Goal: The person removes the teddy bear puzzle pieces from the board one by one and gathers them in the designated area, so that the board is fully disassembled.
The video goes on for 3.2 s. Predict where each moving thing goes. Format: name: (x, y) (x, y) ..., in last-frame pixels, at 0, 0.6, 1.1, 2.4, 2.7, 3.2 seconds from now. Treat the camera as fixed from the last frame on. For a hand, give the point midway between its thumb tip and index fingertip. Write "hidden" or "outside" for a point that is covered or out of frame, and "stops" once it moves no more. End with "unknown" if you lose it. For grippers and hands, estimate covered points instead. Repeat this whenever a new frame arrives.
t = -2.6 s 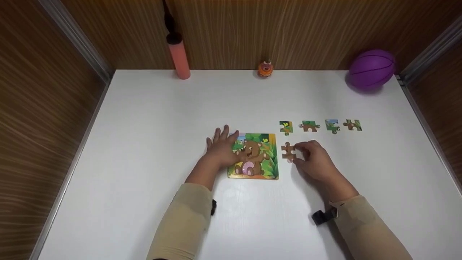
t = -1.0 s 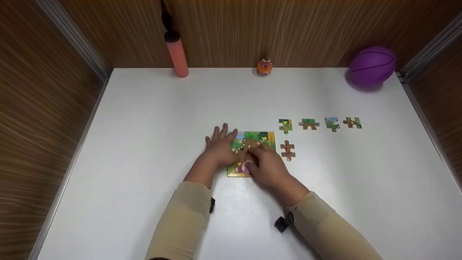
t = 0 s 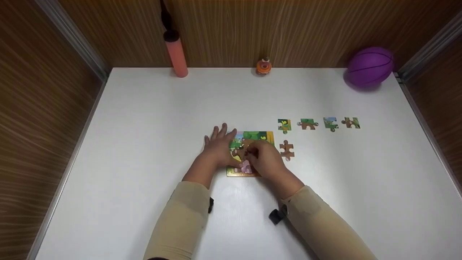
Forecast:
puzzle piece with bear's raised paw and cheek: (241, 152) (246, 149) (266, 149) (312, 149) stops
right hand: (251, 152) (259, 149) (281, 148) (325, 148) stops

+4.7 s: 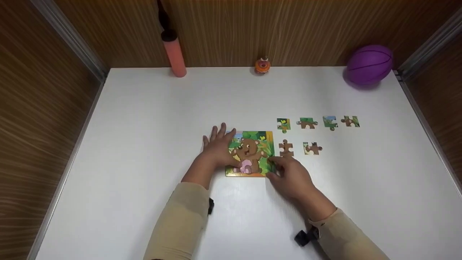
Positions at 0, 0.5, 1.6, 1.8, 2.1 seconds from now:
green leafy corner puzzle piece: (266, 167) (267, 166) (266, 165) (267, 165) (276, 162)
right hand: (273, 165) (273, 165) (272, 163) (273, 163) (283, 160)

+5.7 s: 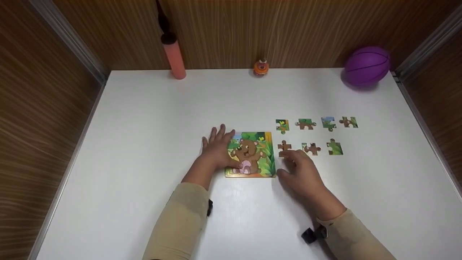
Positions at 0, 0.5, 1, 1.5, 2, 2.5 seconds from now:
right hand: (283, 160) (269, 166) (260, 164) stops

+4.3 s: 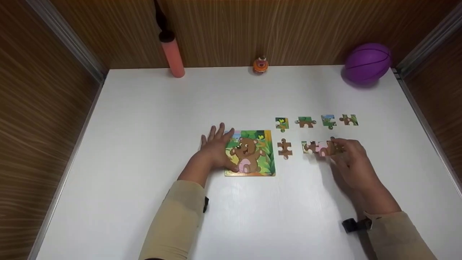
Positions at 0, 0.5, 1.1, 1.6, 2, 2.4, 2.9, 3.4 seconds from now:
puzzle piece with pink belly and brown leg: (326, 149) (348, 146) (357, 144) stops
right hand: (336, 147) (356, 143) (367, 142) (366, 142) (368, 142) (370, 138) (346, 137) (321, 138)

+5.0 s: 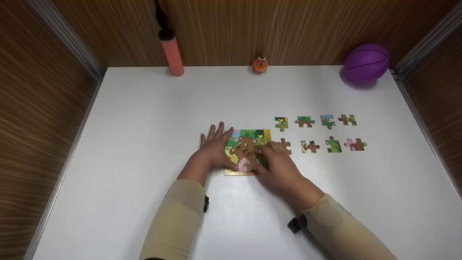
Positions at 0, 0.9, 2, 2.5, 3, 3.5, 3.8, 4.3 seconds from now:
yellow-green corner puzzle piece with bear's foot: hidden (232, 169) (234, 164) (234, 163) (235, 163) (238, 163) (242, 164) (257, 164)
right hand: (258, 154) (242, 161) (242, 162) (242, 163) (241, 161) (244, 160) (248, 160) (264, 164)

